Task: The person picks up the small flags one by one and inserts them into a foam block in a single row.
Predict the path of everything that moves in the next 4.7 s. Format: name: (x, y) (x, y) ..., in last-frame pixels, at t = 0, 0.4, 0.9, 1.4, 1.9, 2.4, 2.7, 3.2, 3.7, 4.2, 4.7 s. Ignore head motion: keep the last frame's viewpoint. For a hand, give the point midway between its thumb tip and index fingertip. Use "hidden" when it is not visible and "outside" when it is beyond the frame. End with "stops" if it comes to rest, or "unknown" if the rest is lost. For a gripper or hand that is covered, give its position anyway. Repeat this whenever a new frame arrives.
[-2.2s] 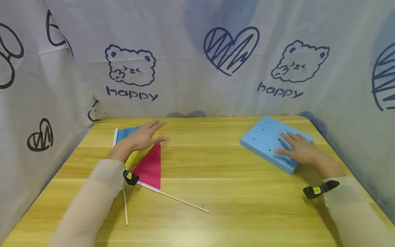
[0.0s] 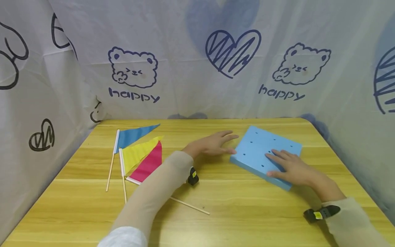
blue foam block with holes: hidden (267, 156) (266, 156) (261, 158) (252, 159) (243, 161) (236, 162) (221, 163) (213, 164) stops
left hand: (234, 142) (243, 149) (247, 152) (242, 156) (234, 160) (223, 166) (216, 168) (203, 171) (193, 175) (182, 175) (168, 187)

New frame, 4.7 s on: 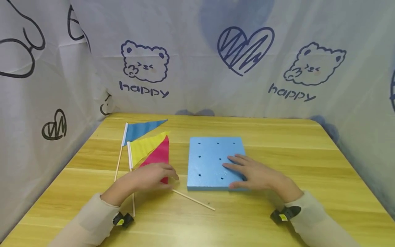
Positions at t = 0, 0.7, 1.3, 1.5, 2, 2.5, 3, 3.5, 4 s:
pink pennant flag on a stick: (159, 158) (158, 159) (165, 153) (166, 151) (170, 149) (172, 147) (179, 138) (190, 127) (203, 109)
left hand: (175, 181) (168, 183) (166, 174) (165, 169) (164, 162) (164, 156) (169, 153) (173, 138) (182, 127)

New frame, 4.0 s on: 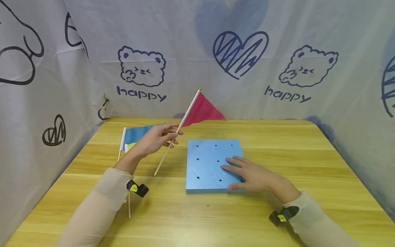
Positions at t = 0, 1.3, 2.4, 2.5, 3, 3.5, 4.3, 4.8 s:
pink pennant flag on a stick: (199, 113) (214, 84) (234, 90) (235, 91) (240, 98) (245, 102) stops
left hand: (180, 130) (208, 105) (229, 111) (229, 112) (231, 118) stops

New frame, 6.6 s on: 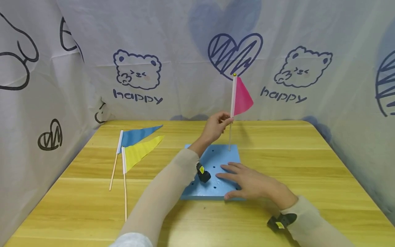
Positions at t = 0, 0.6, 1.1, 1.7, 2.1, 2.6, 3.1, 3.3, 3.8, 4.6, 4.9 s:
left hand: (230, 119) (220, 118) (201, 124) (180, 133) (168, 140) (151, 152) (140, 163) (136, 169) (135, 177) (137, 176) (135, 173)

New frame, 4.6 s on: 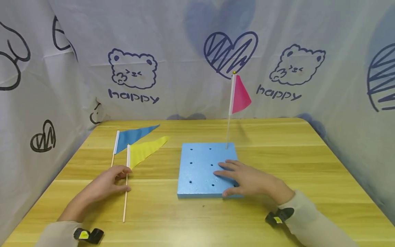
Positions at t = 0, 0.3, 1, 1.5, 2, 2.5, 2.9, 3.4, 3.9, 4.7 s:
yellow pennant flag on a stick: (138, 154) (138, 154) (145, 155) (152, 155) (152, 152) (147, 139) (150, 127) (155, 118) (163, 108) (178, 93)
left hand: (134, 177) (133, 173) (131, 175) (130, 177) (130, 174) (134, 162) (139, 154) (146, 145) (157, 137) (176, 124)

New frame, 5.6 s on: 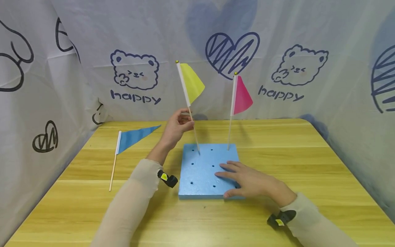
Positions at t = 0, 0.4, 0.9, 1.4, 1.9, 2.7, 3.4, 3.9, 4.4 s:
yellow pennant flag on a stick: (191, 87) (200, 87) (208, 90) (211, 92) (219, 98) stops
left hand: (192, 117) (200, 116) (206, 118) (208, 120) (211, 125) (210, 126) (201, 128) (193, 129) (178, 134)

